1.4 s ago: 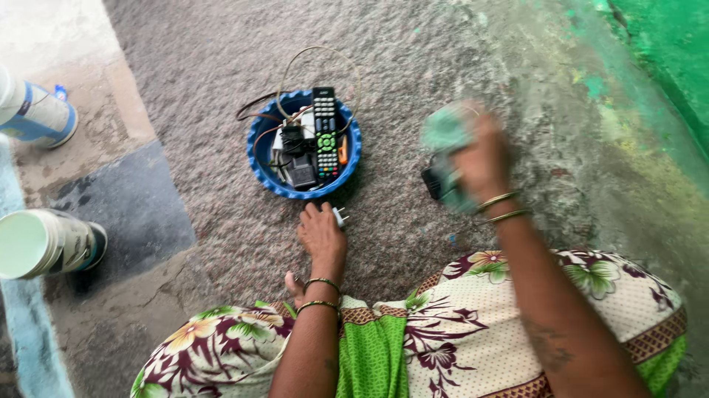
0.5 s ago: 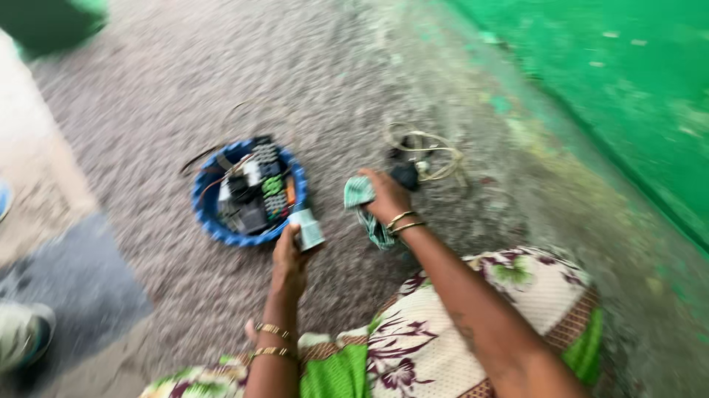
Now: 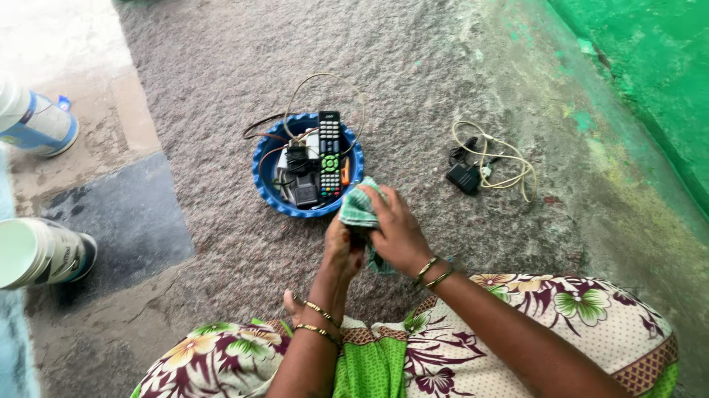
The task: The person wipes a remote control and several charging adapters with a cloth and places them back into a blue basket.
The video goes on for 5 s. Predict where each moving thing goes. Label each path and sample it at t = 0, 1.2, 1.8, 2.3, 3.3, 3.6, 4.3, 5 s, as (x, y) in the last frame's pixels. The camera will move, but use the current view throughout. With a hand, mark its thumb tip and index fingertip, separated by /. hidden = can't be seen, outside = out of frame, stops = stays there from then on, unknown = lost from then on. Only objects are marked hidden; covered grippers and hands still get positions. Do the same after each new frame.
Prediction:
green checked cloth: (360, 208) (422, 178) (430, 183) (424, 173) (380, 215) (385, 219) (388, 225) (390, 218)
white charging adapter: hidden (334, 212) (313, 202) (355, 203) hidden hidden (359, 203) (367, 195)
left hand: (354, 203)/(363, 199) (329, 202)/(333, 199) (301, 191)/(309, 185) (338, 192)/(352, 190) (341, 182)/(359, 171) (351, 187)/(362, 178) (342, 192)/(360, 190) (365, 200)/(357, 178)
right hand: (376, 225)/(367, 184) (427, 167)/(422, 150) (451, 184)/(436, 165) (425, 169)/(420, 141) (363, 209)/(361, 198) (370, 194)/(368, 200) (386, 188)/(380, 196) (371, 202)/(380, 186)

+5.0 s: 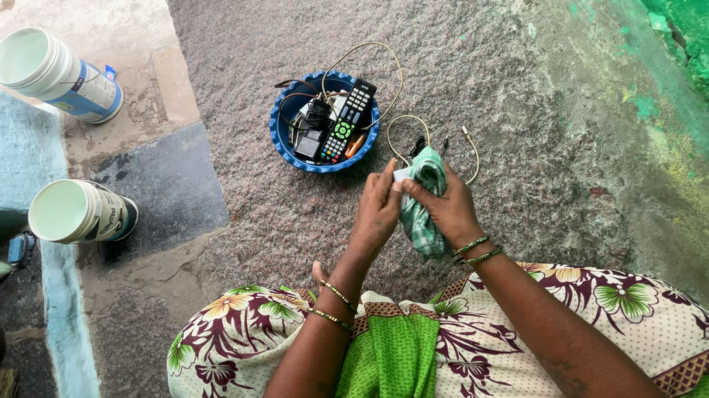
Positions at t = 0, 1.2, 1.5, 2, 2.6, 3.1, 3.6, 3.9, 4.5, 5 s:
green checked cloth: (424, 202) (414, 206) (391, 231) (408, 183) (404, 213) (373, 206) (411, 188) (373, 207) (435, 184) (432, 197)
white charging adapter: (402, 178) (388, 189) (362, 181) (390, 198) (353, 182) (371, 173) (399, 200) (374, 172) (410, 188) (408, 191)
left hand: (399, 183)/(393, 160) (377, 178)/(387, 173) (355, 166)/(370, 168) (373, 175)/(389, 170) (345, 166)/(352, 159) (345, 174)/(378, 169) (373, 178)/(402, 175) (340, 175)/(381, 170) (414, 190)/(412, 168) (398, 187)/(400, 170)
right hand: (407, 185)/(416, 169) (412, 184)/(409, 172) (380, 227)/(381, 187) (407, 196)/(417, 157) (403, 215)/(392, 187) (386, 217)/(376, 186) (414, 185)/(413, 158) (385, 216)/(375, 185) (433, 170)/(433, 152) (434, 174)/(425, 170)

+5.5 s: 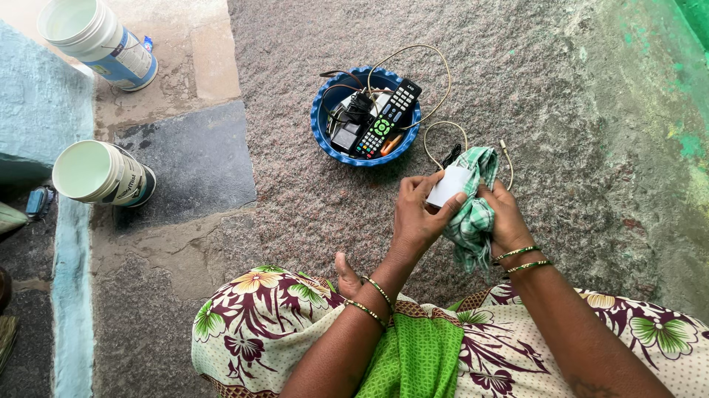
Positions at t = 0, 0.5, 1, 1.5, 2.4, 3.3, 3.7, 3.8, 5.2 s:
green checked cloth: (474, 208) (479, 202) (463, 210) (439, 221) (419, 209) (467, 205) (443, 218) (440, 221) (473, 189)
white charging adapter: (449, 187) (464, 187) (444, 188) (392, 172) (385, 176) (441, 189) (413, 183) (407, 182) (428, 188)
left hand: (459, 196)/(440, 178) (464, 203)/(454, 179) (454, 200)/(437, 177) (376, 169)/(392, 166) (375, 175)/(382, 171) (430, 180)/(437, 173) (401, 171)/(406, 168) (393, 168)/(399, 168) (439, 196)/(429, 177)
right hand: (479, 183)/(468, 180) (483, 183)/(474, 172) (473, 181)/(459, 176) (437, 228)/(436, 179) (435, 230)/(418, 199) (463, 205)/(465, 157) (450, 218)/(439, 188) (445, 221)/(434, 189) (484, 199)/(478, 165)

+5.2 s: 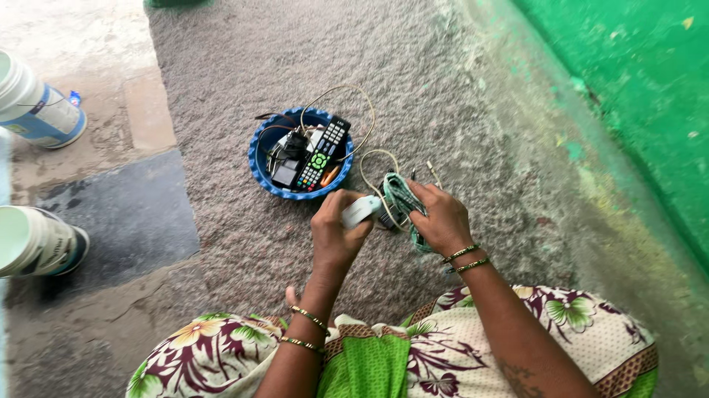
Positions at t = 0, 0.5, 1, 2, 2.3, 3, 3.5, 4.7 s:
green checked cloth: (405, 206) (372, 208) (368, 207) (391, 212) (413, 207) (371, 249) (382, 214) (374, 229)
white charging adapter: (360, 210) hidden hidden (366, 209) (371, 203) (341, 204) (338, 209) (352, 217)
left hand: (371, 216)/(360, 199) (375, 225)/(361, 216) (375, 222)/(366, 210) (377, 218)/(362, 200) (373, 206)/(365, 187) (352, 196)/(344, 190) (306, 193)/(339, 195) (329, 198)/(350, 204)
right hand: (416, 213)/(406, 184) (392, 220)/(364, 199) (385, 216)/(363, 194) (400, 214)/(383, 188) (418, 210)/(407, 177) (368, 247)/(364, 209) (389, 227)/(381, 186) (382, 229)/(371, 204)

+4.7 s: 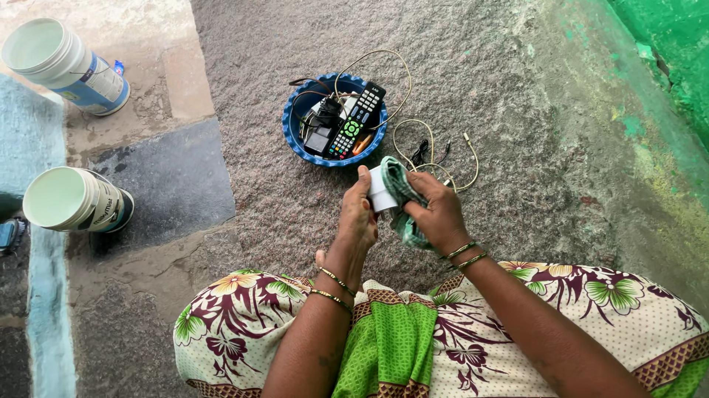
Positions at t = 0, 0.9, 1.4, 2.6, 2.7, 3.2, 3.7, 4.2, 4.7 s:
green checked cloth: (403, 201) (389, 220) (399, 224) (403, 204) (411, 193) (448, 175) stops
white charging adapter: (381, 189) (365, 185) (372, 190) (361, 201) (367, 203) (400, 198) (401, 189) stops
black power adapter with cord: (422, 184) (422, 184) (422, 184) (421, 177) (431, 164) (478, 143) stops
beige USB cable: (435, 157) (435, 157) (435, 157) (437, 154) (443, 149) (480, 123) stops
blue plastic basket: (335, 119) (335, 119) (335, 119) (335, 119) (335, 119) (335, 119) (335, 119) (335, 125) (335, 154)
black remote control: (357, 122) (357, 122) (357, 122) (357, 122) (357, 122) (357, 122) (357, 122) (357, 122) (359, 146)
left hand: (358, 169)/(379, 176) (366, 166)/(377, 172) (354, 164)/(372, 173) (380, 208)/(346, 188) (385, 210)/(352, 190) (410, 211)/(387, 179) (406, 197)/(389, 169) (357, 169)/(347, 162) (346, 176)/(342, 175)
right hand: (412, 202)/(401, 176) (390, 221)/(387, 202) (390, 214)/(386, 191) (415, 205)/(396, 188) (428, 194)/(409, 175) (465, 179)/(463, 149) stops

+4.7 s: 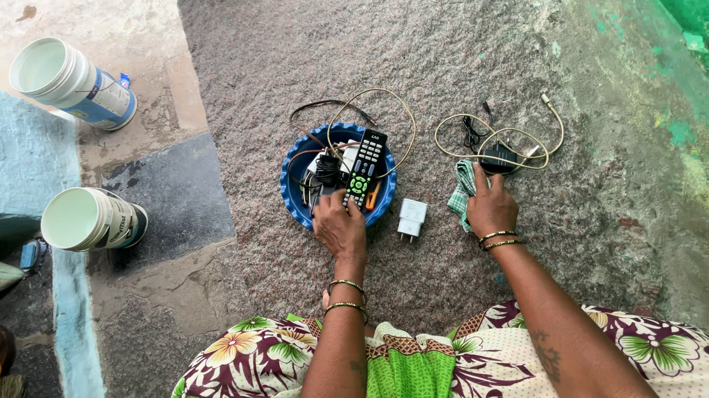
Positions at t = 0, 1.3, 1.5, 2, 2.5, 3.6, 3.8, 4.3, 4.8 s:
green checked cloth: (462, 191) (462, 191) (460, 191) (456, 191) (454, 188) (400, 209) (424, 196) (439, 201) (561, 202)
black remote control: (363, 170) (299, 171) (301, 172) stops
white charger with beige cable: (349, 157) (349, 157) (349, 157) (381, 147) (390, 133) (367, 218) (376, 223) (366, 269) (447, 256)
left hand: (351, 201)/(347, 200) (318, 197)/(293, 193) (326, 202)/(292, 193) (358, 169)/(344, 155) (355, 161)/(335, 144) (336, 157)/(341, 150) (358, 161)/(361, 146) (381, 153)/(392, 130) (431, 201)/(401, 148)
right hand: (480, 198)/(479, 163) (479, 198)/(478, 162) (478, 196)/(477, 161) (468, 198)/(473, 163) (468, 193)/(472, 160) (404, 198)/(402, 178) (421, 195)/(411, 182) (437, 200)/(422, 173) (586, 155)/(498, 131)

